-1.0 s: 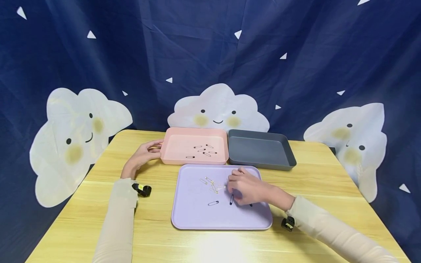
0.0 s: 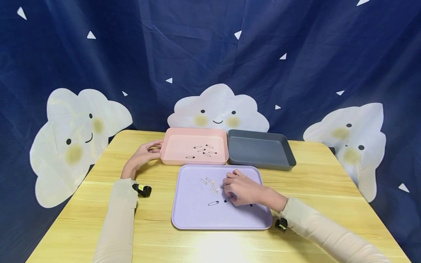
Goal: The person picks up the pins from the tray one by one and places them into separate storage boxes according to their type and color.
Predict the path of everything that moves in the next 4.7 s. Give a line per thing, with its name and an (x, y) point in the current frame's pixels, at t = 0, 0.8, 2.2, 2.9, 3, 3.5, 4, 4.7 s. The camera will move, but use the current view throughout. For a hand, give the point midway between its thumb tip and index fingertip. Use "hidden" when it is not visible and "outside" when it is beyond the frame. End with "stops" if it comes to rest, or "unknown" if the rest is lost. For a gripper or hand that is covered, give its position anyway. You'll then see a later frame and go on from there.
black safety pin: (228, 199) (227, 198) (214, 155) (206, 151) (205, 151) (202, 151) stops
right hand: (232, 199) (232, 200) (217, 156) (206, 152) (205, 152) (203, 152) (201, 149) (203, 153)

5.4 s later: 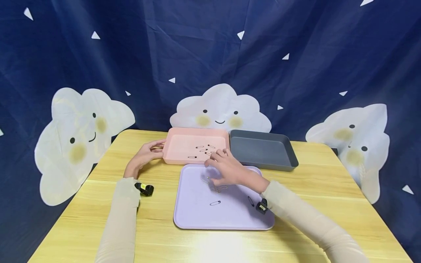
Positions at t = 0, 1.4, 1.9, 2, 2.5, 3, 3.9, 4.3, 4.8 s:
black safety pin: (215, 203) (215, 203) (214, 202) (214, 201) (213, 200) (213, 200) (217, 162) (218, 141) (219, 136)
right hand: (207, 174) (216, 203) (216, 202) (216, 202) (216, 201) (217, 200) (217, 162) (219, 142) (221, 136)

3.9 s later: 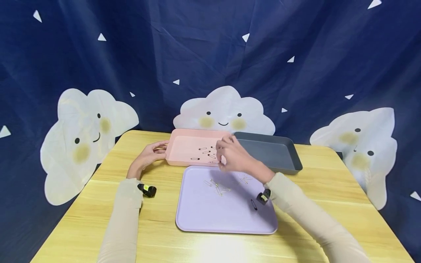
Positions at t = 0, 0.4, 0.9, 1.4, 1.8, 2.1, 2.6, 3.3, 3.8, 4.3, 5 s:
black safety pin: (220, 164) (222, 143) (223, 138) (222, 138) (222, 140) (219, 146) stops
right hand: (220, 164) (222, 144) (224, 138) (224, 139) (223, 141) (224, 140) (226, 141) (232, 154) (242, 184) (254, 205) (256, 203)

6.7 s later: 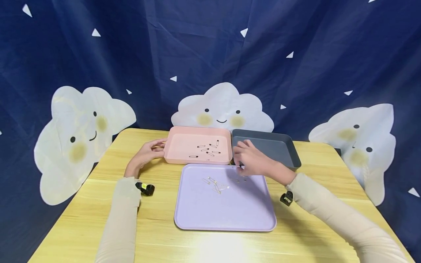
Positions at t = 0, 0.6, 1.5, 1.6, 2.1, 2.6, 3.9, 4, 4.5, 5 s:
black safety pin: (240, 167) (214, 145) (192, 139) (191, 139) (191, 141) (193, 147) stops
left hand: (163, 147) (163, 146) (163, 147) (163, 147) (163, 147) (163, 147) (164, 147) (163, 147) (164, 147) (168, 139)
right hand: (240, 169) (216, 146) (193, 140) (192, 140) (192, 142) (190, 141) (219, 136) (227, 135) (275, 138) (303, 145)

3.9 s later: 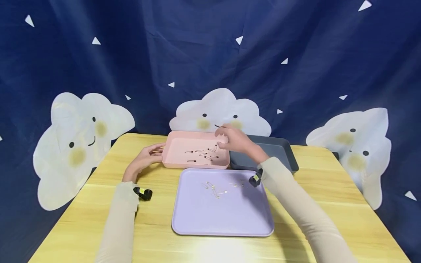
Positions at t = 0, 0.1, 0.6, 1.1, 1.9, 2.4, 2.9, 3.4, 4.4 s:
left hand: (162, 151) (161, 151) (162, 152) (166, 143) (233, 164) (242, 179) (242, 182) stops
right hand: (216, 140) (224, 139) (271, 142) (300, 149) (295, 161) stops

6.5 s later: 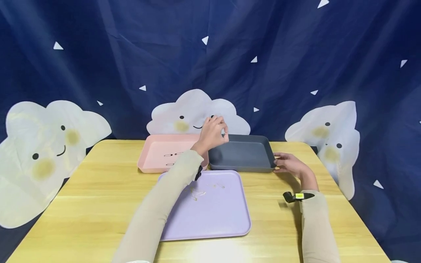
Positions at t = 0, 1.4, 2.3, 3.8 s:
gold safety pin: (226, 134) (224, 149) stops
left hand: (224, 133) (223, 137) (212, 153) (207, 187)

